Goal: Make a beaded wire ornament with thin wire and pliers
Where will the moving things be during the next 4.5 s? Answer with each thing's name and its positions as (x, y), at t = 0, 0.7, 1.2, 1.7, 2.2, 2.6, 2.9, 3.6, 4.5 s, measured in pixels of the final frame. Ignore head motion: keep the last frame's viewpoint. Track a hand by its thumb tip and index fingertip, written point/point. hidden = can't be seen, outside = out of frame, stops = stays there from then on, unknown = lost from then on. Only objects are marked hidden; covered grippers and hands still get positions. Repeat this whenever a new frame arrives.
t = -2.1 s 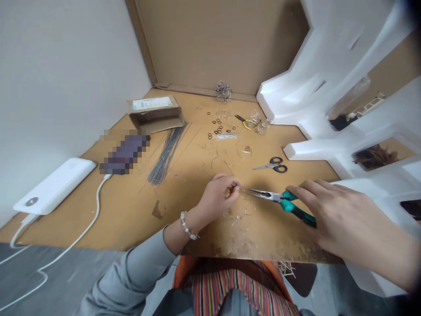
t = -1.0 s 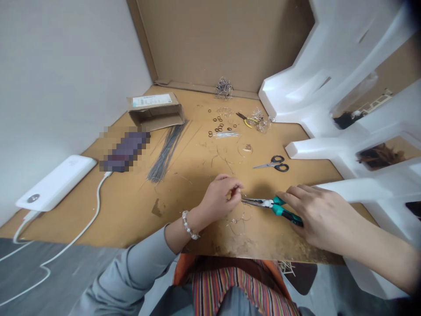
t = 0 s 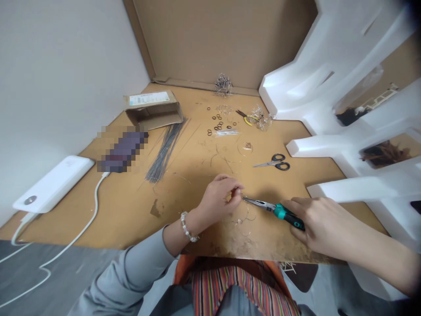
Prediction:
teal-handled needle-nose pliers: (278, 210) (282, 206) (293, 199) (264, 203) (262, 202) (262, 201) (263, 200) (266, 200) (284, 190)
beaded wire ring ornament: (241, 215) (240, 211) (238, 208) (237, 214) (237, 211) (238, 211) (239, 209) (240, 205) (246, 199)
left hand: (236, 191)/(242, 194) (237, 189)/(241, 189) (239, 192)/(240, 193) (244, 194)/(242, 194) (243, 191)/(241, 193) (239, 191)/(241, 191) (237, 191)/(240, 190) (236, 193)/(236, 197) (241, 187)/(239, 191)
right hand: (296, 222)/(290, 216) (301, 217)/(289, 207) (311, 211)/(298, 199) (286, 207)/(273, 201) (274, 208)/(267, 196) (271, 208)/(267, 197) (273, 207)/(268, 196) (276, 206)/(270, 195) (290, 203)/(284, 189)

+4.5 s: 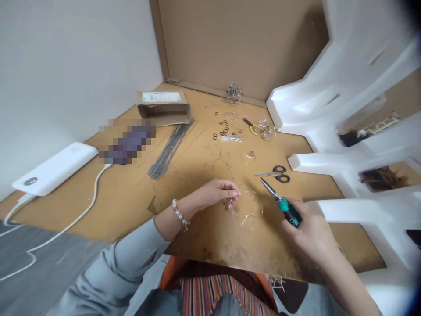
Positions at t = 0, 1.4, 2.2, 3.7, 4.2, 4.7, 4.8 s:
teal-handled needle-nose pliers: (282, 203) (259, 194) (259, 195) (260, 195) (261, 192) stops
beaded wire ring ornament: (245, 207) (242, 205) (239, 204) (237, 204) (230, 203) stops
left hand: (241, 194)/(238, 198) (245, 197)/(247, 194) (240, 188)/(243, 196) (242, 190)/(239, 195) (234, 189)/(233, 190) (227, 187)/(226, 189) (228, 188)/(227, 190)
right hand: (287, 216)/(283, 201) (256, 204)/(251, 197) (258, 209)/(251, 198) (257, 204)/(250, 194) (257, 200)/(259, 186) (259, 195)/(265, 183) (259, 195)/(265, 183)

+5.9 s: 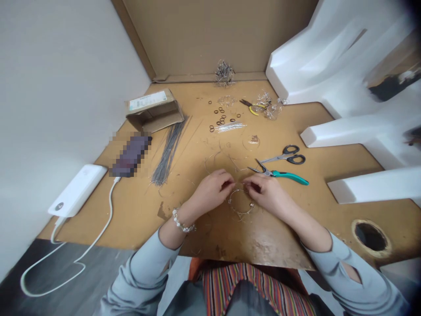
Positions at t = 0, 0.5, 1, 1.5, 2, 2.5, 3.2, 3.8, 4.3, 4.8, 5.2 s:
short piece of thin wire: hidden (242, 172) (248, 167) (252, 169) (253, 168) (253, 169) (252, 170) (256, 144) (256, 142) (251, 142) (252, 142)
left hand: (233, 184)/(233, 188) (231, 184)/(228, 187) (219, 170)/(219, 176) (188, 150)/(192, 154) (201, 135)/(203, 139) (235, 130)/(233, 125) (232, 126)/(232, 130) (249, 146)/(248, 148) (249, 150)/(249, 152) (246, 149)/(244, 152) (250, 143)/(250, 146)
right hand: (249, 186)/(241, 184) (254, 182)/(247, 180) (264, 175)/(256, 171) (271, 170)/(263, 166) (269, 171)/(261, 168) (270, 171)/(260, 168) (269, 172)/(258, 169) (267, 148)/(258, 145) (260, 148)/(256, 152) (254, 148)/(252, 152) (254, 144)/(255, 148)

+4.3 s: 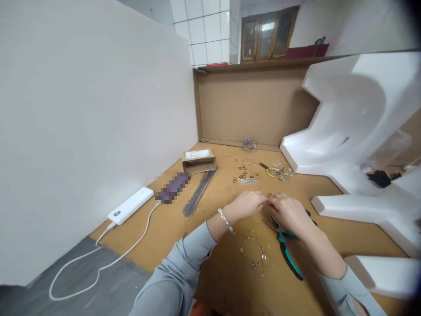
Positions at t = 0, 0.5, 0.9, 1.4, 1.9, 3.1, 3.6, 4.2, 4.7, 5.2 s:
teal-handled needle-nose pliers: (282, 236) (282, 236) (282, 236) (282, 236) (282, 236) (282, 236) (283, 239) (314, 221) (317, 199) (311, 206)
left hand: (263, 203)/(263, 205) (260, 202)/(259, 204) (264, 197)/(264, 200) (268, 199)/(265, 200) (265, 196)/(265, 199) (272, 201)/(268, 204) (268, 198)/(265, 199) (264, 192)/(260, 193) (264, 192)/(262, 193) (266, 198)/(264, 199)
right hand: (272, 204)/(268, 207) (267, 203)/(266, 206) (266, 199)/(268, 202) (271, 201)/(273, 203) (269, 199)/(273, 202) (269, 205)/(273, 197) (290, 264)/(292, 235) (308, 229)/(307, 219) (322, 204)/(316, 194) (306, 222)/(304, 215)

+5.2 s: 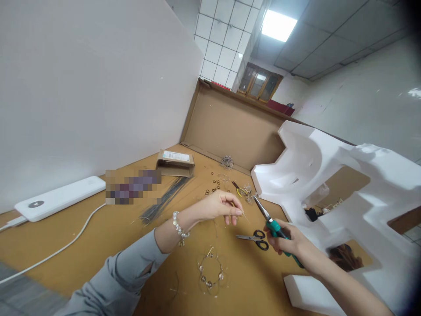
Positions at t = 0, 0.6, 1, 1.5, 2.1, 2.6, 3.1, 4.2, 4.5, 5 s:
teal-handled needle-nose pliers: (274, 226) (261, 229) (269, 230) (274, 234) (267, 237) (290, 239) (286, 236) (291, 237) (292, 237) (281, 238)
short piece of thin wire: (243, 214) (247, 246) (251, 247) (248, 227) (251, 226) (248, 225) (248, 226) (250, 226) (248, 222) (241, 222)
left hand: (244, 214)/(240, 215) (239, 247)/(235, 252) (246, 246)/(242, 247) (253, 218)/(246, 229) (254, 224)/(249, 227) (249, 218)/(244, 221) (249, 221)/(244, 225) (252, 228)/(237, 233) (247, 221)/(232, 225) (246, 217)/(230, 223)
right hand: (269, 240)/(267, 234) (249, 244)/(248, 241) (252, 241)/(252, 240) (255, 233)/(256, 230) (254, 241)/(253, 238) (302, 232)/(289, 223) (301, 228)/(287, 221) unknown

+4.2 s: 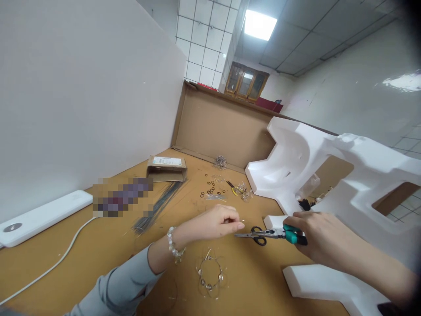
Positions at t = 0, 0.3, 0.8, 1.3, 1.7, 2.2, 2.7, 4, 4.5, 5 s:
teal-handled needle-nose pliers: (283, 229) (284, 229) (273, 232) (266, 228) (267, 229) (270, 236) (246, 254) (252, 245) stops
short piece of thin wire: (243, 224) (241, 220) (235, 221) (235, 219) (240, 215) (235, 216) (231, 217) (223, 248) (221, 246) (218, 250)
left hand: (245, 225)/(231, 232) (241, 219)/(225, 224) (239, 215)/(224, 223) (239, 215)/(224, 224) (239, 215)/(224, 223) (235, 210)/(225, 220) (236, 213)/(224, 223) (223, 250)/(215, 254) (213, 244)/(209, 244) (216, 248)/(210, 256)

